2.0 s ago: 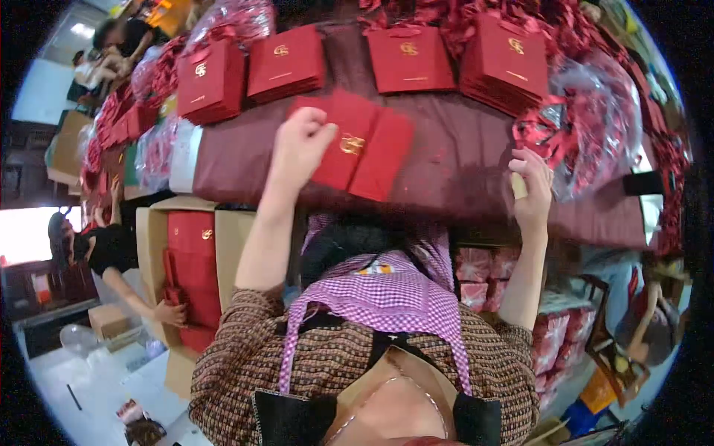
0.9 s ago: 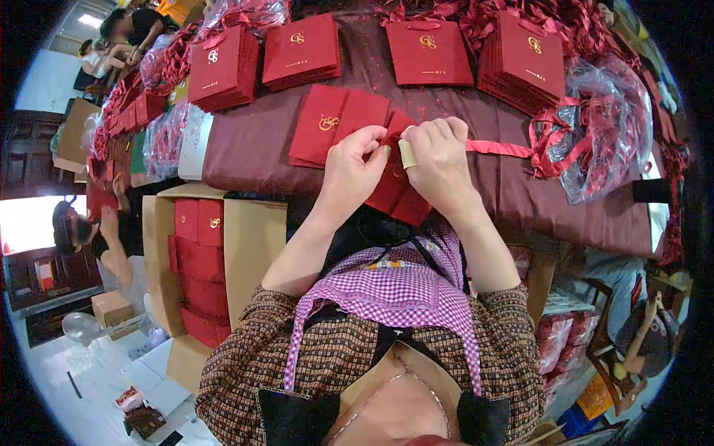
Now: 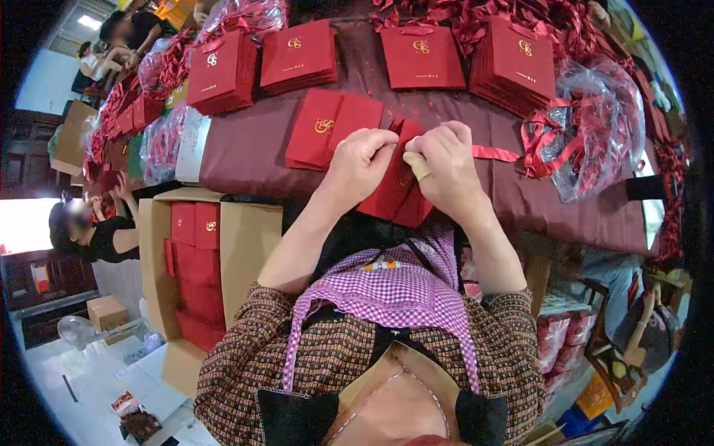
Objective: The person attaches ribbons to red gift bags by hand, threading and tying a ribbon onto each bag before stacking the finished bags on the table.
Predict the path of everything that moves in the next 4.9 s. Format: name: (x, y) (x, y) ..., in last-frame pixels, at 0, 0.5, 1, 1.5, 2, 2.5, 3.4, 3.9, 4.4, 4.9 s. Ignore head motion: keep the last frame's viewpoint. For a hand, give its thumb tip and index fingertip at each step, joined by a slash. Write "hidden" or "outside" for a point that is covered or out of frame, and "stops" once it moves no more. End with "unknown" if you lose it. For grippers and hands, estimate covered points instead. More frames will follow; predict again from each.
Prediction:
red gift bag with gold logo: (398, 178) (404, 190) (411, 189) (433, 183) (423, 179) (413, 172) (416, 160) (419, 157) (419, 158) (426, 161)
red satin ribbon: (489, 153) (501, 164) (387, 129) (397, 136) (418, 138) (430, 137) (421, 131) (422, 132) (421, 136) (425, 139)
left hand: (386, 146)/(392, 137) (387, 152)/(388, 149) (363, 160)/(358, 156) (395, 176)/(388, 166) (382, 169)/(376, 162) (373, 157)/(366, 153) (378, 173)/(384, 156) (382, 177)/(389, 159) (387, 182)/(397, 171) (394, 177)/(394, 171)
right hand: (413, 153)/(418, 149) (413, 149)/(412, 146) (423, 137)/(421, 134) (441, 126)/(434, 117) (480, 135)/(474, 124) (511, 155)/(506, 145) (413, 183)/(415, 174) (408, 179)/(410, 172) (412, 183)/(418, 181) (410, 194)/(416, 180)

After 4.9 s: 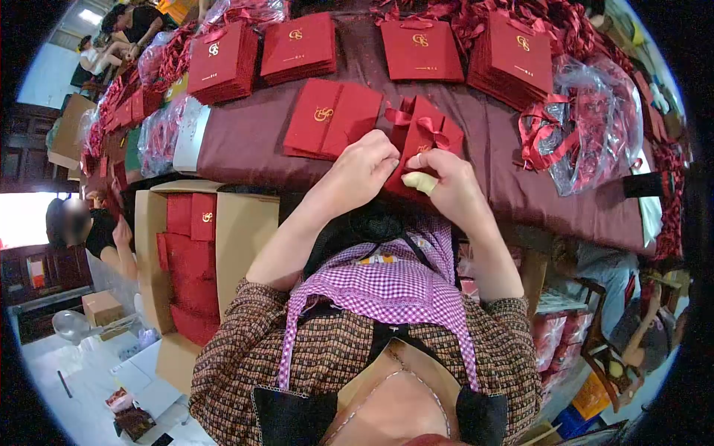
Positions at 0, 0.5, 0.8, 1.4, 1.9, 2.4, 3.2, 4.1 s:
red gift bag with gold logo: (424, 147) (424, 173) (424, 173) (427, 170) (440, 199) (425, 230) (425, 211) (411, 170)
red satin ribbon: (424, 125) (406, 149) (403, 150) (406, 145) (392, 140) (389, 197) (400, 149) (375, 123)
left hand: (393, 163)/(392, 157) (378, 162)/(380, 155) (386, 199)/(382, 190) (388, 194)/(394, 183) (399, 197)/(400, 187) (344, 160)/(351, 164) (399, 186)/(406, 166) (388, 144)/(386, 136)
right hand: (408, 179)/(415, 165) (411, 174)/(409, 164) (409, 192)/(406, 181) (405, 192)/(408, 186) (412, 180)/(401, 168) (431, 209)/(432, 207) (428, 159)/(416, 162) (490, 149)/(495, 142)

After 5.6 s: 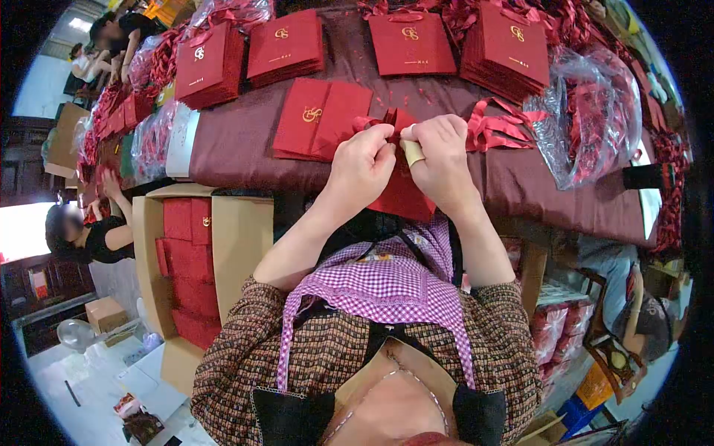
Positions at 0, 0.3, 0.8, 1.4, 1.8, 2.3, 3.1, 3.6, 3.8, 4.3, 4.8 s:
red gift bag with gold logo: (399, 173) (408, 176) (414, 174) (413, 185) (414, 182) (405, 168) (409, 160) (414, 152) stops
red satin ribbon: (364, 123) (368, 127) (378, 119) (362, 192) (402, 113) (380, 111) (380, 107) stops
red satin ribbon: (399, 138) (404, 144) (372, 214) (395, 134) (421, 141) (416, 140) (420, 134) (412, 129) stops
left hand: (388, 144)/(389, 127) (391, 152)/(399, 135) (402, 147)/(407, 136) (351, 112)/(357, 114) (377, 167)/(375, 155) (369, 154)/(360, 153) (370, 148)/(364, 140) (372, 160)/(377, 147) (373, 162)/(378, 148) (373, 161)/(375, 144) (376, 160)/(383, 145)
right hand: (410, 141)/(409, 138) (415, 145)/(418, 143) (423, 149)/(431, 136) (435, 152)/(437, 146) (428, 133)/(430, 127) (474, 186)/(453, 178) (472, 171)/(469, 163) (399, 168)/(401, 158) stops

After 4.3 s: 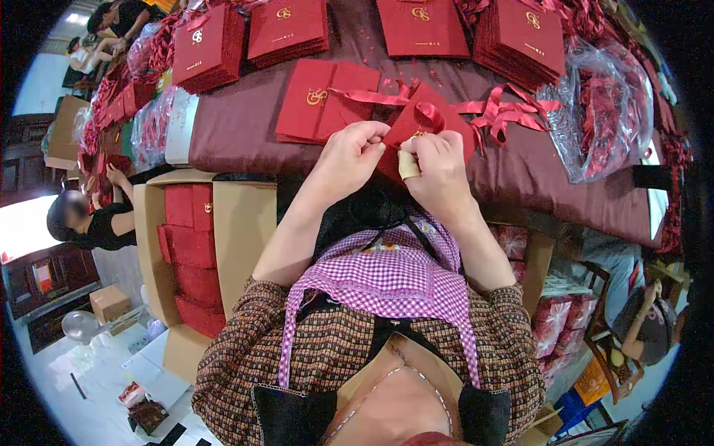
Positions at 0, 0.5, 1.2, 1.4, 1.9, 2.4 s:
red gift bag with gold logo: (427, 136) (428, 134) (421, 162) (424, 188) (420, 216) (430, 193)
red satin ribbon: (394, 87) (393, 84) (383, 97) (388, 112) (392, 137) (398, 134)
red satin ribbon: (424, 111) (422, 108) (371, 114) (370, 118) (402, 188) (424, 159)
left hand: (382, 146)/(384, 128) (386, 146)/(393, 129) (393, 155)/(397, 148) (385, 164)/(390, 159) (382, 166)/(386, 171) (338, 138)/(348, 135)
right hand: (406, 155)/(409, 151) (404, 153)/(409, 148) (420, 147)/(412, 129) (422, 157)/(416, 153) (422, 181)/(416, 181) (439, 153)/(436, 150)

